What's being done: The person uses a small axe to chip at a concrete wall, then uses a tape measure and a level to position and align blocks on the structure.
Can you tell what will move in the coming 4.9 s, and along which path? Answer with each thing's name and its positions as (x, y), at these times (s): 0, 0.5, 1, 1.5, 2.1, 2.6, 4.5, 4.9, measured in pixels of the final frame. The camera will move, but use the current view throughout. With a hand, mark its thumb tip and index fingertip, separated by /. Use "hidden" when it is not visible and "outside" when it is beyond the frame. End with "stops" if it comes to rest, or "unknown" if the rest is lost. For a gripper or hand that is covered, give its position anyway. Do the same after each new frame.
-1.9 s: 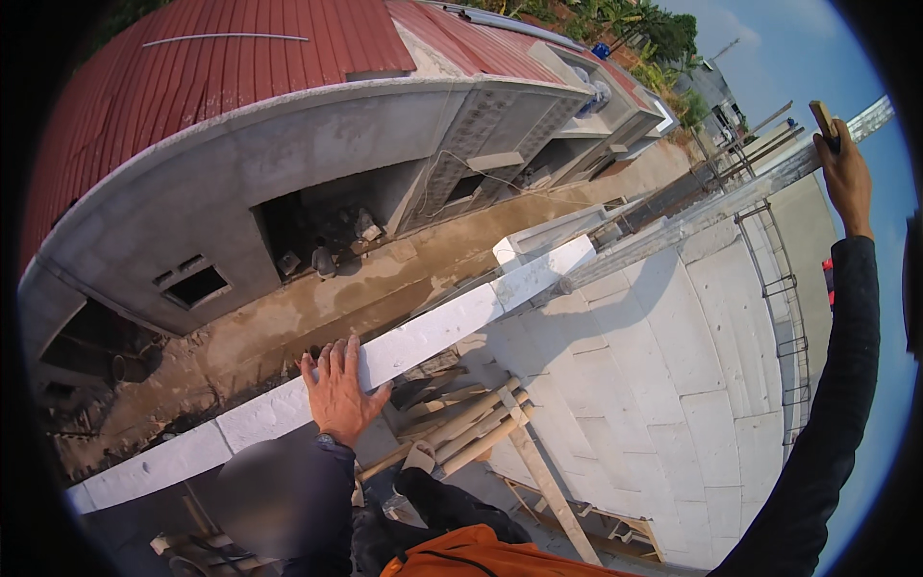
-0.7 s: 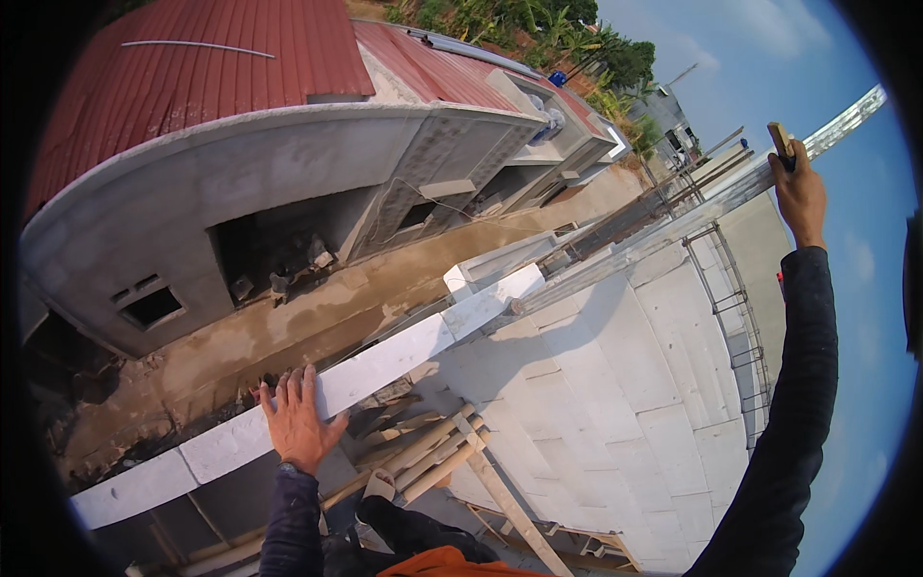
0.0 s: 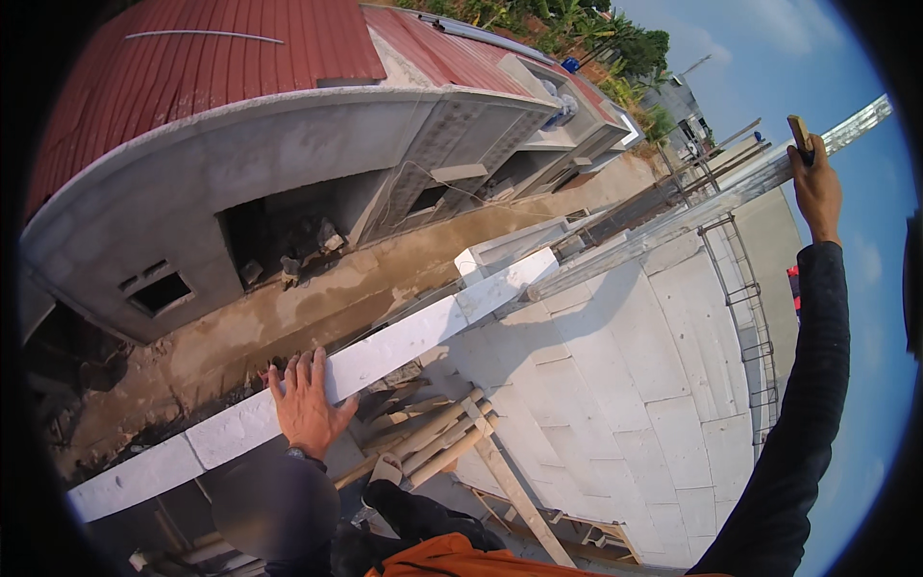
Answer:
small metal plumb bob: (532, 293) (531, 291) (532, 291) (528, 290) (525, 287) (529, 291) hidden (529, 472)

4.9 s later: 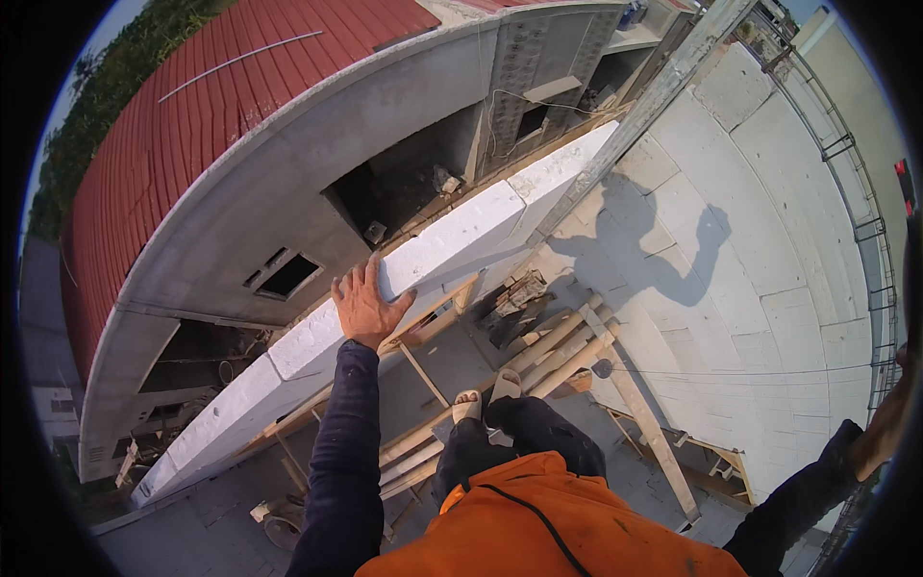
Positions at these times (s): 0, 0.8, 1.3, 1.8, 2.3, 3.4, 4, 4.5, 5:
wooden plumb-line spool with blue string: hidden (888, 317) (887, 277) (893, 276) (892, 291) (719, 258) (703, 312) (730, 282) (764, 253)
small metal plumb bob: (601, 369) (717, 320) (723, 259) (735, 296) (717, 329) (527, 315) hidden hidden (553, 318)
left hand: (413, 294)/(378, 254) (779, 7)/outside (779, 4)/outside (777, 4)/outside (702, 22)/outside (650, 278)/(655, 269) (584, 309)/(586, 307) (572, 315)/(572, 314) (558, 309)/(559, 313)

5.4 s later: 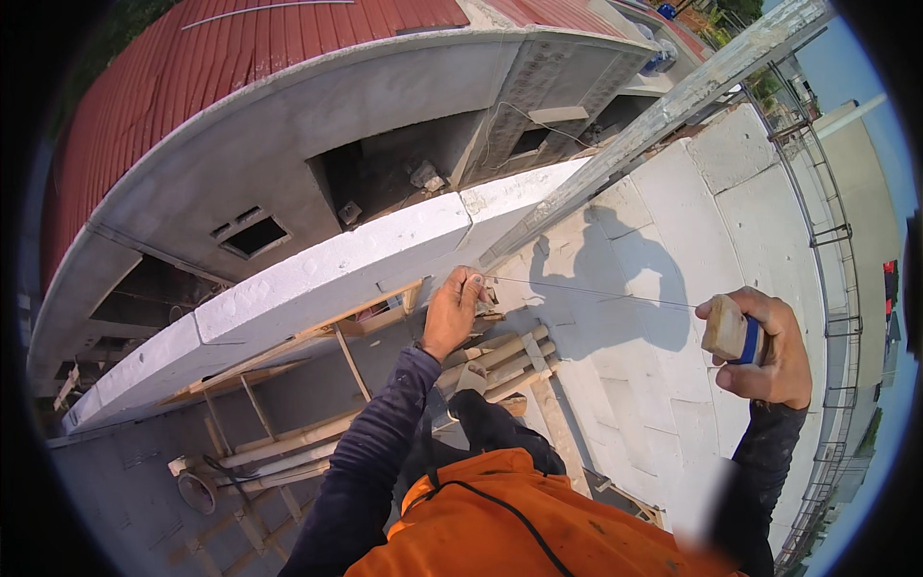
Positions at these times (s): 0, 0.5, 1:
wooden plumb-line spool with blue string: (736, 335) (771, 184) (787, 59)
small metal plumb bob: (477, 286) (493, 262) hidden
left hand: (478, 279)/(480, 289) (496, 254)/(492, 259) (367, 223)/(358, 204)
right hand: (723, 386)/(717, 309) (752, 215)/(730, 173) (759, 93)/(770, 37)

